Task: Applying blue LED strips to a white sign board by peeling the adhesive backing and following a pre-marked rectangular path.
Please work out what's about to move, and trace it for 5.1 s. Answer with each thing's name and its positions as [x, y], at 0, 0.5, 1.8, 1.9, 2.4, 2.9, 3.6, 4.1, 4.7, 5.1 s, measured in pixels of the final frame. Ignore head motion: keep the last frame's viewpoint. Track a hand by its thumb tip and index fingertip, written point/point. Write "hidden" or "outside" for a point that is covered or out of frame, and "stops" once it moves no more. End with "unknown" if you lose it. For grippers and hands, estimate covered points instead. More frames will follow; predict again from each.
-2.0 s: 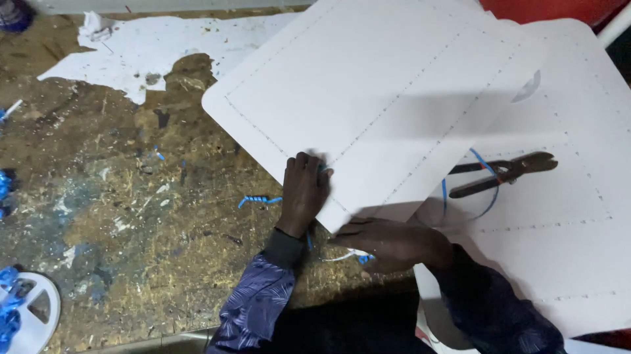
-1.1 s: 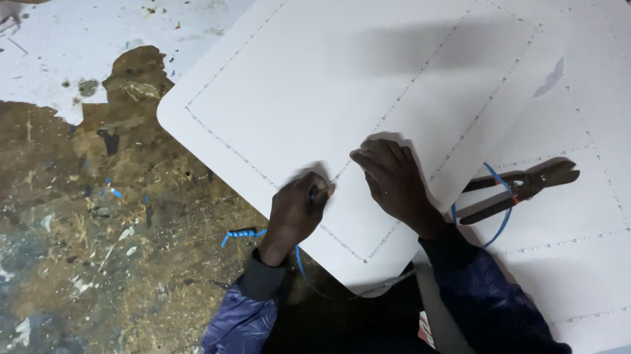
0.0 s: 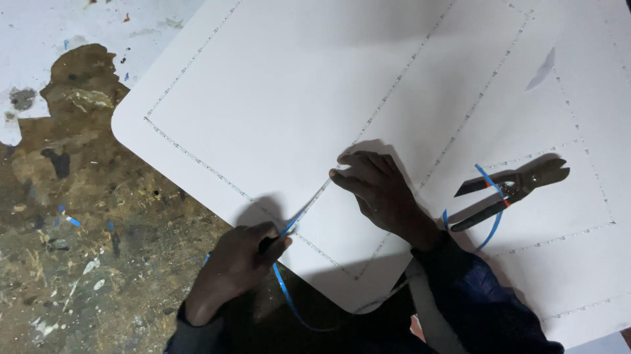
LED strip: [311, 205] [274, 208] [323, 174] [322, 174] [321, 173] [321, 171] [321, 174] [324, 167] [325, 161] [322, 161]
curly blue peeled backing: [209, 258] [201, 254] [199, 241] stops
left hand: [290, 241]/[273, 250] [179, 216]/[166, 207] [317, 173]/[309, 168] [317, 172]/[310, 168] [315, 171]/[310, 165] [315, 170]/[310, 164] [312, 183]/[308, 179] [311, 164]/[305, 163] [318, 154]/[307, 151] [317, 155]/[309, 152]
right hand: [358, 179]/[333, 176] [356, 183]/[336, 180] [354, 184]/[332, 183] [354, 184]/[332, 181] [353, 186]/[327, 181] [352, 183]/[331, 177] [336, 171]/[332, 168] [343, 164]/[339, 165] [337, 170]/[333, 171] [347, 165]/[329, 168]

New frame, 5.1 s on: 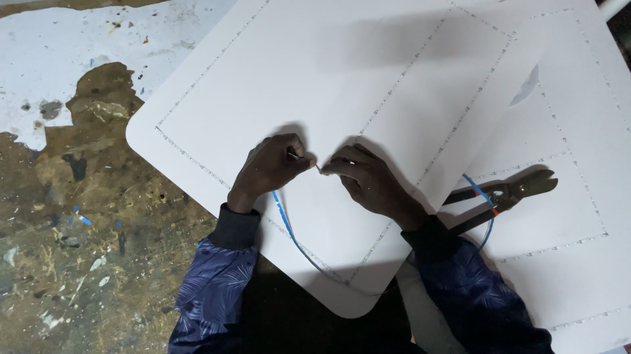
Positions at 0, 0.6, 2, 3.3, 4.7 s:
white sign board: [340, 93] [340, 93] [340, 93] [339, 116] [193, 12]
LED strip: [318, 169] [323, 171] [319, 169] [278, 202] [251, 166]
curly blue peeled backing: [201, 245] [201, 245] [201, 245] [201, 245] [260, 185]
left hand: [313, 163]/[306, 160] [317, 167]/[305, 162] [318, 167]/[305, 163] [257, 199]/[227, 178] [260, 204]/[259, 198]
right hand: [340, 172]/[324, 175] [338, 175]/[329, 180] [331, 177]/[326, 174] [418, 217]/[451, 184] [373, 152]/[386, 126]

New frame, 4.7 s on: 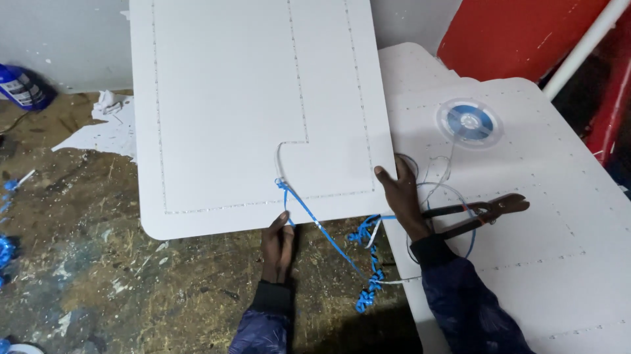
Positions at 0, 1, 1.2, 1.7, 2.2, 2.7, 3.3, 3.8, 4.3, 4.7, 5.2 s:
white sign board: [261, 84] [298, 135] [298, 143] [295, 140] [297, 140] [328, 145] stops
LED strip: [284, 177] [303, 183] [299, 187] [275, 185] [258, 195] [286, 197] [332, 174] [345, 162] [346, 156] [348, 159] [323, 174]
curly blue peeled backing: [287, 206] [306, 241] [309, 234] [287, 248] [218, 231] [212, 241] [252, 226] stops
left hand: [286, 215]/[285, 212] [331, 219]/[338, 217] [341, 236]/[347, 232] [285, 201]/[286, 193] [185, 193]/[201, 191] [202, 208]/[207, 209] [341, 181]/[327, 174] [335, 170]/[329, 177] [335, 164]/[339, 159] [331, 166]/[335, 162] [292, 185]/[292, 188]
right hand: [371, 165]/[381, 151] [353, 227]/[348, 199] [357, 226]/[348, 201] [320, 250]/[308, 227] [330, 236]/[314, 208] [404, 213]/[367, 195] [372, 256]/[365, 242] [378, 166]/[367, 155] [379, 165]/[366, 158] stops

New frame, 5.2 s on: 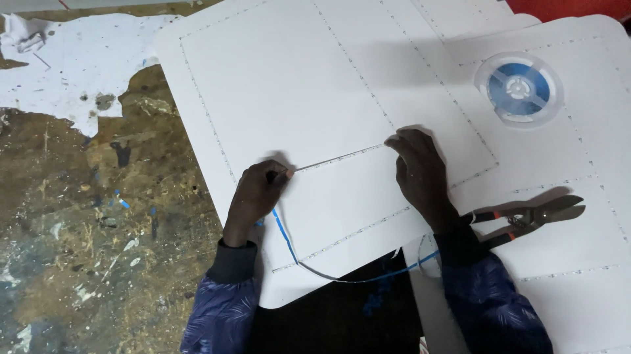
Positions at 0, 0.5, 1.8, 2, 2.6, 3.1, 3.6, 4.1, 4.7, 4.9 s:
white sign board: [333, 110] [333, 110] [333, 110] [333, 110] [333, 110] [333, 110] [333, 110] [332, 125] [353, 146] [357, 140]
LED strip: [330, 160] [325, 170] [321, 174] [321, 175] [308, 184] [302, 187] [280, 197] [273, 231] [336, 247] [345, 245]
curly blue peeled backing: [260, 222] hidden hidden hidden hidden hidden [269, 199] [257, 221] [305, 254] [318, 269]
left hand: [290, 171]/[290, 172] [292, 180]/[288, 169] [289, 186]/[285, 172] [287, 188]/[284, 172] [285, 188]/[283, 175] [287, 190]/[285, 181] [277, 200]/[269, 199] [238, 213]/[210, 204] [305, 238]/[308, 214] [311, 245]/[305, 278]
right hand: [405, 152]/[387, 142] [402, 155]/[381, 146] [395, 162]/[371, 151] [388, 167]/[366, 153] [343, 192]/[322, 177] [334, 197]/[310, 182] [359, 204]/[350, 185] [394, 214]/[396, 194] [486, 203]/[548, 193] [455, 230]/[466, 203]

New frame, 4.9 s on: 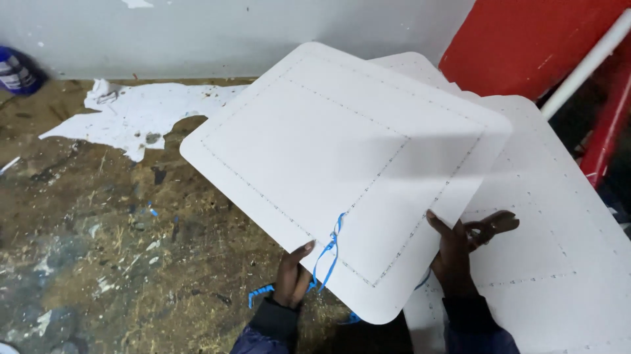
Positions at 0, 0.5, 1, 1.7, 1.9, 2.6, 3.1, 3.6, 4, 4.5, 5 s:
white sign board: [343, 165] [292, 102] [251, 143] stops
LED strip: [335, 248] [340, 213] [325, 193] [312, 195] [308, 196] [314, 191] [308, 184] [313, 185] [317, 195] [313, 194] [293, 194]
curly blue peeled backing: [314, 275] [284, 288] [319, 174] [307, 215] [303, 215] [309, 244] [306, 246] [309, 256] [300, 285] [296, 280] [281, 282]
left hand: [308, 246]/[302, 276] [326, 214]/[333, 204] [316, 192]/[317, 184] [311, 210]/[318, 213] [306, 217]/[312, 220] [299, 193]/[302, 184] [297, 184]/[302, 176] [310, 194]/[316, 198] [318, 216]/[308, 197] [318, 222]/[315, 207] [269, 236]/[274, 231]
right hand: [424, 236]/[428, 211] [398, 217]/[404, 204] [355, 233]/[347, 212] [345, 221]/[339, 212] [326, 195]/[325, 183] [318, 183]/[314, 176] [308, 184]/[310, 185] [317, 260]/[320, 261] [299, 293]/[307, 297] [331, 206]/[328, 205] [324, 195]/[320, 196]

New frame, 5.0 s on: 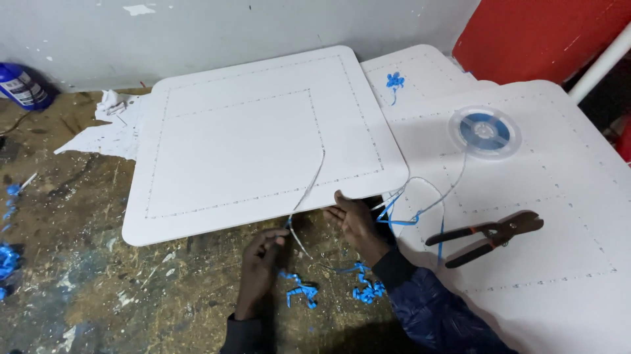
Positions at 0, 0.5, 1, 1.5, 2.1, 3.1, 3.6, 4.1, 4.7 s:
white sign board: [262, 140] [304, 163] [299, 160] stops
LED strip: [306, 195] [304, 200] [362, 179] [361, 174] [361, 173] [360, 167] [359, 164] stops
curly blue peeled backing: [296, 285] [297, 284] [289, 217] stops
left hand: [282, 239]/[288, 234] [252, 221]/[258, 213] [374, 185]/[356, 178] [360, 180]/[355, 186] [362, 177]/[355, 183] [358, 166]/[348, 177] [352, 162]/[344, 175] [347, 163]/[341, 173] [351, 170]/[344, 178]
right hand: [337, 193]/[333, 194] [393, 217]/[392, 219] [381, 170]/[373, 163] [366, 167]/[358, 165] [371, 165]/[361, 168] [365, 168]/[362, 166] [370, 161]/[360, 156] [368, 162]/[360, 156] [365, 160]/[356, 160]

